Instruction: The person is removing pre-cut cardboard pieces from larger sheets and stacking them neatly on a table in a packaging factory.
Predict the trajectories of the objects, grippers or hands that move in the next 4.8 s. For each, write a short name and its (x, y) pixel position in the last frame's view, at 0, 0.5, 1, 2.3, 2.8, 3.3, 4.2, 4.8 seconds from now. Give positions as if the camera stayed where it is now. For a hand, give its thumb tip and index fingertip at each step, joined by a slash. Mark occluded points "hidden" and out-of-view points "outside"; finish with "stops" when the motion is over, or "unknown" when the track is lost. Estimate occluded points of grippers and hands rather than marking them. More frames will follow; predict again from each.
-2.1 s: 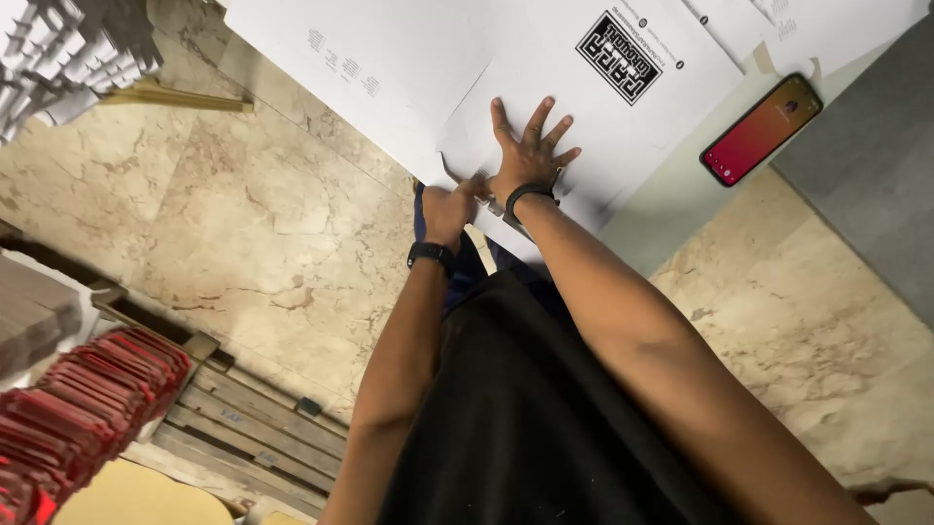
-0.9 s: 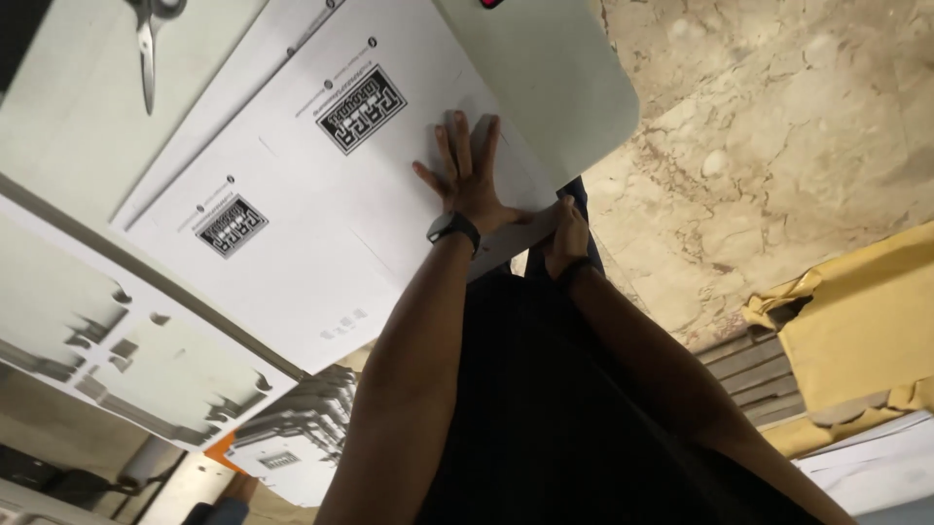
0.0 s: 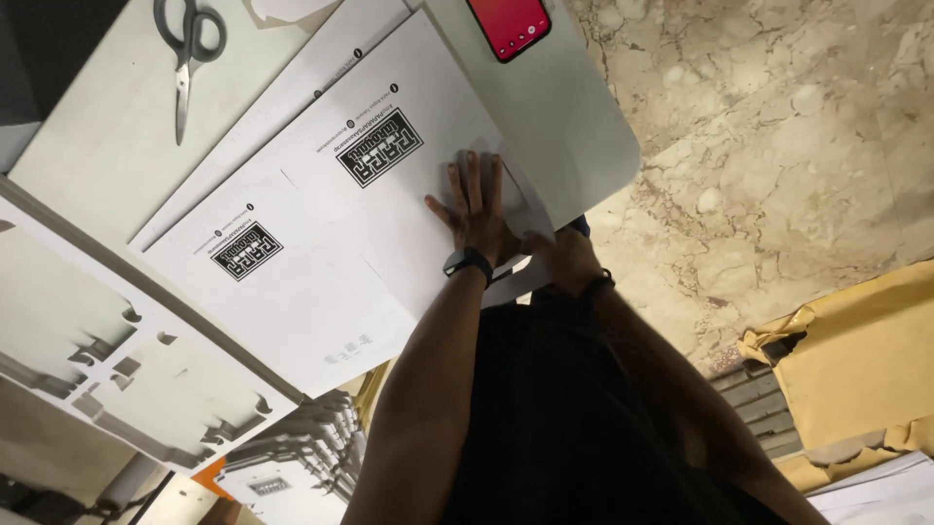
white die-cut cardboard sheets with two black logos: (350, 222) (344, 236) (341, 232) (342, 246) (333, 251) stops
left hand: (496, 238)/(500, 156) (519, 244)/(495, 161) (516, 193)/(434, 110) (449, 127)/(349, 84) (456, 117)/(347, 84) (456, 109)/(354, 87) (415, 101)/(363, 92) (434, 127)/(371, 82)
right hand: (514, 234)/(530, 250) (526, 242)/(544, 232) (523, 239)/(516, 215) (486, 116)/(501, 107) (428, 66)/(452, 53) (416, 62)/(448, 54) (402, 93)/(410, 68) (402, 59)/(421, 63)

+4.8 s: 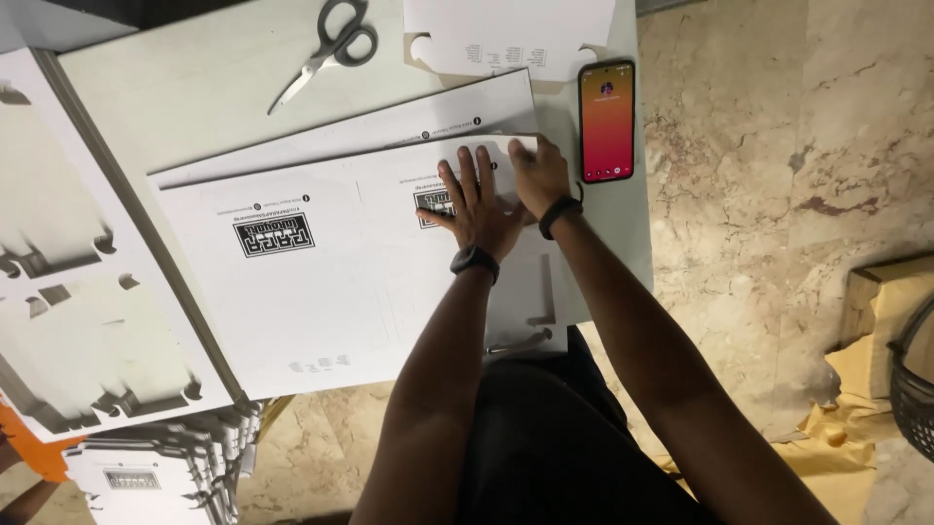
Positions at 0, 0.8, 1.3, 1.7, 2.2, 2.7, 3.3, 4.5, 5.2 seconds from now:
white die-cut cardboard sheets with two black logos: (372, 262) (370, 257) (367, 259) (362, 263) (365, 257) (363, 252) (363, 243) (349, 249) (372, 244)
left hand: (513, 204)/(481, 148) (470, 198)/(450, 167) (408, 175)/(380, 159) (383, 181)/(360, 160) (386, 182)/(366, 165) (358, 195)/(356, 203) (372, 185)/(353, 162) (357, 224)/(324, 165) (389, 370)/(366, 384)
right hand: (510, 141)/(518, 148) (501, 178)/(494, 168) (516, 208)/(506, 193) (535, 185)/(534, 172) (374, 198)/(393, 227) (374, 199)/(394, 199) (369, 217)/(393, 235) (369, 217)/(386, 227) (454, 294)/(468, 306)

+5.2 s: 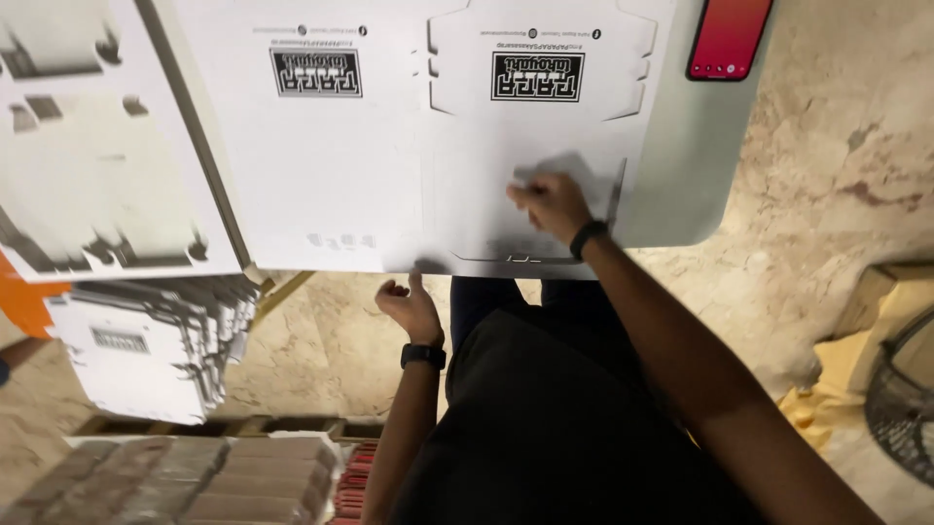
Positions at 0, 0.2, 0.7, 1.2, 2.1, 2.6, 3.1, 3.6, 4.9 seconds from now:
white die-cut cardboard sheets with two black logos: (426, 124) (423, 130) (425, 149) (414, 163) (419, 164) (434, 158) (429, 164) (424, 154) (424, 150)
left hand: (418, 271)/(391, 283) (400, 260)/(396, 270) (399, 277)/(403, 276) (399, 281)/(371, 267) (414, 295)/(395, 284) (420, 259)/(407, 268) (480, 248)/(449, 251) (481, 267)/(467, 250) (426, 268)/(431, 273)
right hand: (511, 194)/(523, 210) (477, 244)/(495, 259) (450, 238)/(480, 256) (438, 239)/(461, 245) (442, 244)/(458, 249) (446, 242)/(467, 250) (452, 263)/(480, 269) (450, 260)/(476, 265) (453, 251)/(477, 259)

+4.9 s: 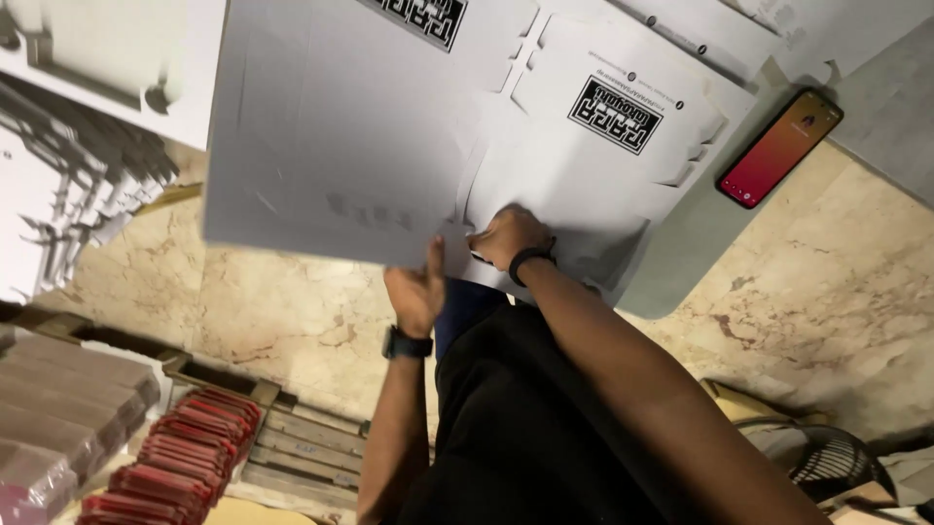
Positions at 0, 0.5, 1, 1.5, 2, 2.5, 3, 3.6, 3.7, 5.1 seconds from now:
white die-cut cardboard sheets with two black logos: (489, 128) (492, 122) (479, 115) (483, 116) (502, 119) (506, 118) (498, 118) (511, 123) (512, 124) (491, 125)
left hand: (436, 241)/(431, 247) (415, 215)/(412, 236) (429, 258)/(415, 265) (615, 207)/(632, 154) (662, 215)/(642, 108) (648, 214)/(640, 106) (628, 244)/(645, 149) (626, 248)/(650, 152) (638, 249)/(655, 152) (625, 246)/(654, 151)
right hand: (465, 237)/(485, 255) (476, 245)/(485, 260) (651, 224)/(662, 228) (657, 206)/(663, 211) (646, 210)/(650, 209) (649, 218)/(642, 223) (650, 223)/(646, 228) (612, 276)/(609, 282) (607, 281)/(606, 283) (679, 206)/(643, 220)

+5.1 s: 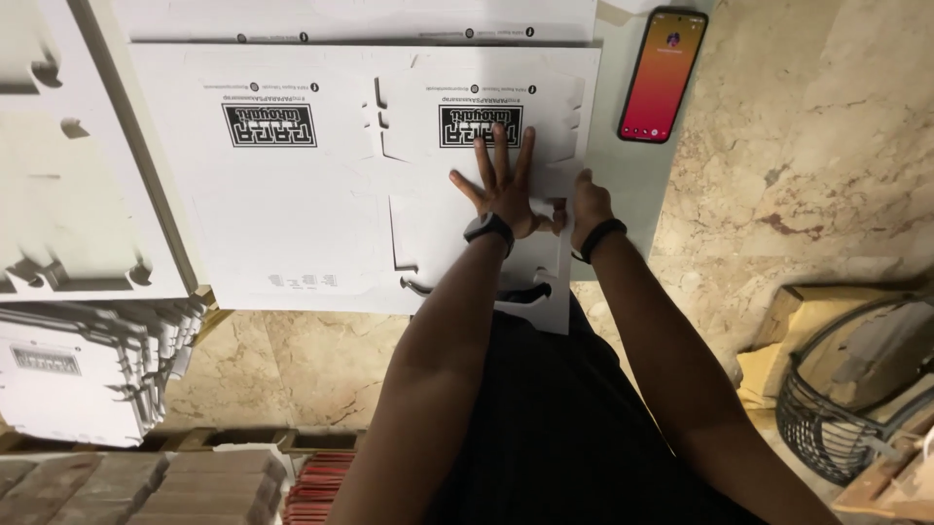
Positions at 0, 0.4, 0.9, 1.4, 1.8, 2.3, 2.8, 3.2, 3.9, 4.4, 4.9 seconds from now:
left hand: (550, 224)/(528, 131) (553, 222)/(532, 127) (550, 224)/(531, 127) (561, 148)/(508, 71) (538, 141)/(513, 62) (392, 95)/(359, 41) (396, 78)/(375, 33) (385, 67)/(355, 41) (202, 154)/(163, 138) (219, 164)/(173, 141) (207, 160)/(178, 153)
right hand: (580, 168)/(563, 190) (589, 168)/(571, 186) (568, 183)/(560, 193) (552, 168)/(559, 188) (541, 165)/(554, 186) (567, 165)/(564, 180) (574, 197)/(569, 195) (515, 163)/(516, 163) (401, 178)/(413, 200) stops

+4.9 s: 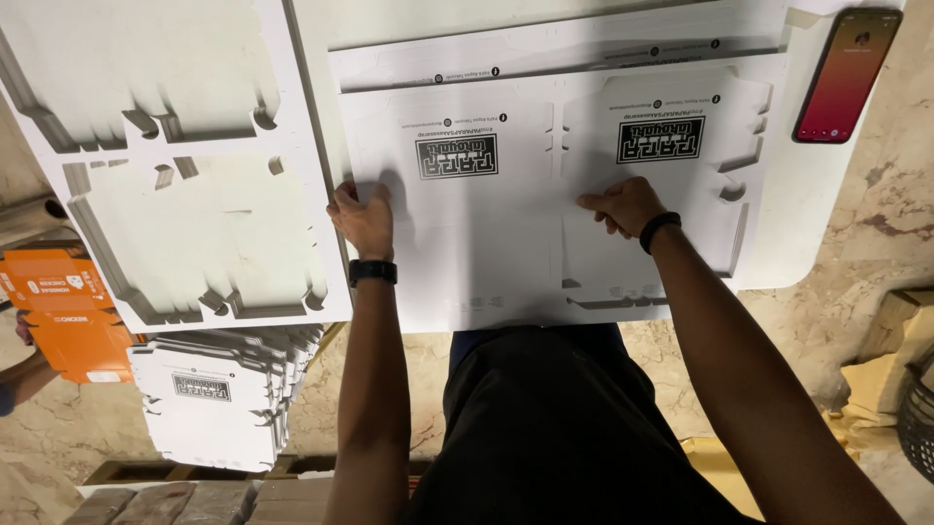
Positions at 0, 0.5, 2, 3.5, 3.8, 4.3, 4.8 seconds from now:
white die-cut cardboard sheets with two black logos: (556, 200) (559, 202) (577, 207) (555, 192) (556, 192) (554, 191) (565, 188)
left hand: (384, 194)/(355, 189) (400, 195)/(388, 220) (462, 247)/(449, 300) (571, 108)/(561, 78) (570, 108)/(560, 84) (624, 93)/(628, 64) (631, 90)/(628, 64)
right hand: (584, 201)/(598, 219) (592, 173)/(602, 210) (589, 209)/(603, 221) (584, 163)/(603, 214) stops

